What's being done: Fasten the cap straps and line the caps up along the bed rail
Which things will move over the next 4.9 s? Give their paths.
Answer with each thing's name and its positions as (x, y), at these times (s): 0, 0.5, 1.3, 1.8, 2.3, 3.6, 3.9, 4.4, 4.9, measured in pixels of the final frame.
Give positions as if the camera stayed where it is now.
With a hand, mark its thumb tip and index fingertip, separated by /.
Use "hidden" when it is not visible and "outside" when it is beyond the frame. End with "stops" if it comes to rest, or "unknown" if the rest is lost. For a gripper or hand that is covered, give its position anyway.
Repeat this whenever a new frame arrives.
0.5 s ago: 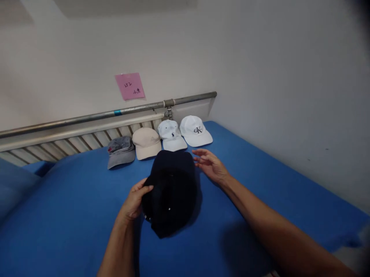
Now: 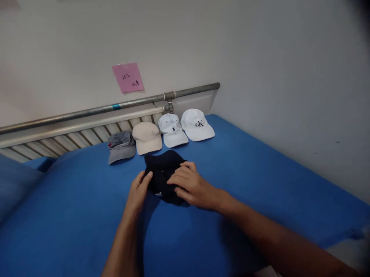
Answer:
dark navy baseball cap: (165, 175) (174, 177) (170, 173) (171, 175) (169, 171) (172, 179) (171, 182) (166, 191) (164, 193)
left hand: (152, 172)/(153, 173) (169, 191)/(169, 182) (169, 186)/(171, 180) (168, 188)/(171, 178) (168, 194)/(172, 174) (162, 193)/(164, 189) (160, 193)/(163, 193) (129, 168)/(149, 175) (121, 175)/(130, 184)
right hand: (176, 188)/(165, 184) (188, 169)/(178, 169) (176, 181)/(173, 178) (184, 179)/(175, 177) (174, 187)/(169, 190) (188, 170)/(185, 172) (188, 167)/(185, 163) (185, 177)/(174, 177) (189, 192)/(174, 194)

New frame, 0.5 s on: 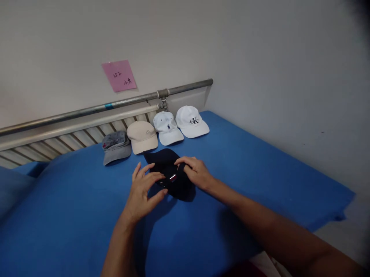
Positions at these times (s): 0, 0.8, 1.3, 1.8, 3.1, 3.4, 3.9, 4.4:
dark navy baseball cap: (170, 174) (166, 171) (167, 172) (165, 169) (168, 177) (168, 180) (163, 189) (160, 191)
left hand: (166, 189)/(166, 179) (166, 184)/(167, 178) (164, 186)/(167, 176) (165, 191)/(168, 172) (158, 191)/(160, 186) (156, 191)/(159, 191) (124, 168)/(146, 174) (117, 175)/(126, 184)
right hand: (183, 166)/(174, 166) (172, 178)/(169, 175) (180, 175)/(171, 175) (170, 184)/(166, 187) (184, 166)/(181, 169) (184, 164)/(181, 161) (181, 173)/(170, 175) (184, 188)/(170, 191)

